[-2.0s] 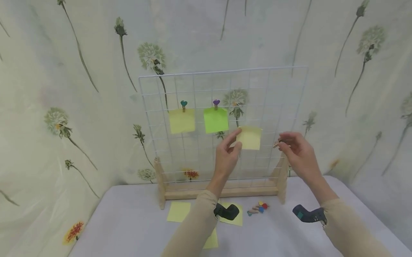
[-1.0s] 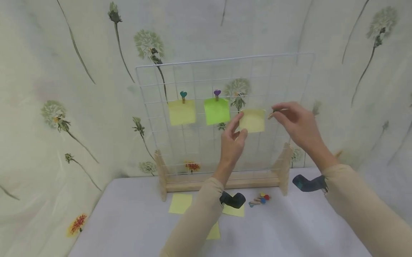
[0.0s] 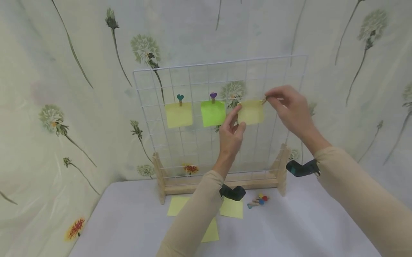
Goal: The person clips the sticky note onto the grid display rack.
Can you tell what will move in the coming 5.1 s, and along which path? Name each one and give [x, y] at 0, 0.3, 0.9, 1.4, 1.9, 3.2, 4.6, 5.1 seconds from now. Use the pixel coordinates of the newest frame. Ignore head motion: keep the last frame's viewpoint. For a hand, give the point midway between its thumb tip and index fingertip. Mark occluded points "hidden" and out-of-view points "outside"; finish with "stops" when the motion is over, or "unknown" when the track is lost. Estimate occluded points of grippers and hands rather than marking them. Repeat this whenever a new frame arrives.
dark green heart clothespin: [265, 99] [261, 96] [257, 92] stops
left hand: [249, 115] [249, 113] [249, 112] [248, 112] [249, 112] [248, 113] [238, 132] [217, 167]
right hand: [274, 98] [269, 95] [264, 90] [264, 91] [262, 90] [259, 91] [271, 106] [265, 162]

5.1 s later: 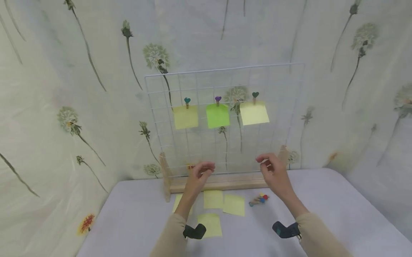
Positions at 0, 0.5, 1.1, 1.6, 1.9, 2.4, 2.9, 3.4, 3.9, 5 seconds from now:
pale yellow sticky note: [178, 201] [178, 201] [178, 201] [178, 201] [178, 201] [185, 201] [184, 201] [186, 202] [189, 202] [189, 190]
left hand: [220, 166] [210, 187] [206, 194] [199, 191] [190, 193] [191, 197] [191, 197] [191, 197] [192, 197] [190, 184]
right hand: [266, 161] [267, 186] [267, 191] [268, 192] [270, 192] stops

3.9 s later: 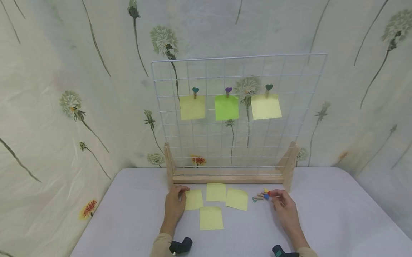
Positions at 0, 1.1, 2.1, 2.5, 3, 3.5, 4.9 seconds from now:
pale yellow sticky note: [194, 199] [195, 188] [194, 172] [196, 168] [197, 161] [199, 156] [195, 153]
teal heart clothespin: [257, 198] [257, 198] [257, 198] [257, 198] [258, 200] [257, 197] [250, 190]
left hand: [195, 189] [194, 176] [195, 161] [195, 157] [196, 152] [197, 148] [198, 144]
right hand: [278, 192] [276, 192] [265, 196] [262, 199] [264, 197] [263, 194] [255, 187]

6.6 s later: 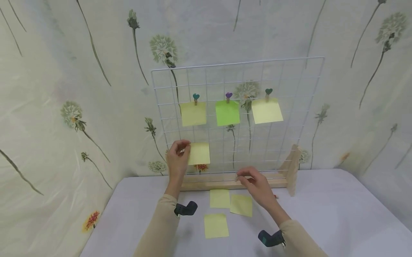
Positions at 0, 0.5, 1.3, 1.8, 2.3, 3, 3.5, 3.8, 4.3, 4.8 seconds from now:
pale yellow sticky note: [199, 153] [199, 152] [198, 150] [199, 148] [198, 145] [199, 143] stops
teal heart clothespin: [238, 178] [233, 170] [225, 156] [220, 151] [214, 148] [210, 140] [206, 133] [204, 130] [203, 128] [202, 127]
left hand: [197, 144] [197, 142] [197, 140] [197, 138] [197, 136] [197, 135] [196, 134] stops
right hand: [245, 174] [242, 166] [237, 156] [233, 150] [227, 148] [222, 141] [217, 135] [214, 131] [212, 128] [212, 128]

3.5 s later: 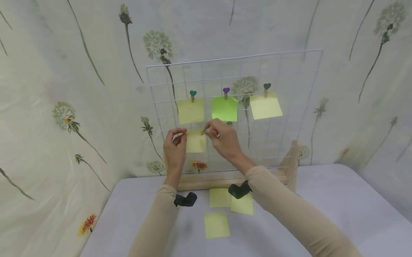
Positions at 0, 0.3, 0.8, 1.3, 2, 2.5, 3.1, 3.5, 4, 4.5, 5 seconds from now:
left hand: [194, 132] [194, 131] [192, 130] [192, 130] [192, 129] [192, 129] [193, 129] [193, 130] [191, 137] [193, 147] [196, 163]
right hand: [216, 133] [212, 129] [210, 126] [210, 126] [208, 126] [208, 127] [208, 127] [209, 127] [215, 141] [234, 159] [246, 173]

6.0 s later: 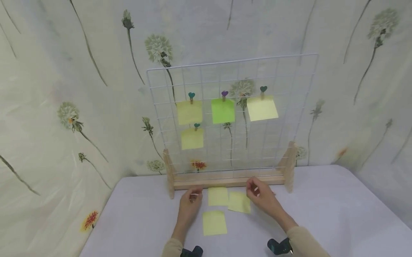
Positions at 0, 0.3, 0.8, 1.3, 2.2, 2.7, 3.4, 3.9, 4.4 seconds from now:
pale yellow sticky note: [214, 223] [214, 223] [214, 223] [214, 223] [214, 223] [214, 223] [214, 220] [213, 212] [211, 202]
left hand: [210, 189] [210, 192] [214, 196] [216, 198] [220, 207] [219, 209] [219, 206] [218, 198] [217, 189]
right hand: [253, 187] [257, 190] [263, 195] [271, 197] [290, 193] [284, 192] [282, 192] [278, 192] [275, 192]

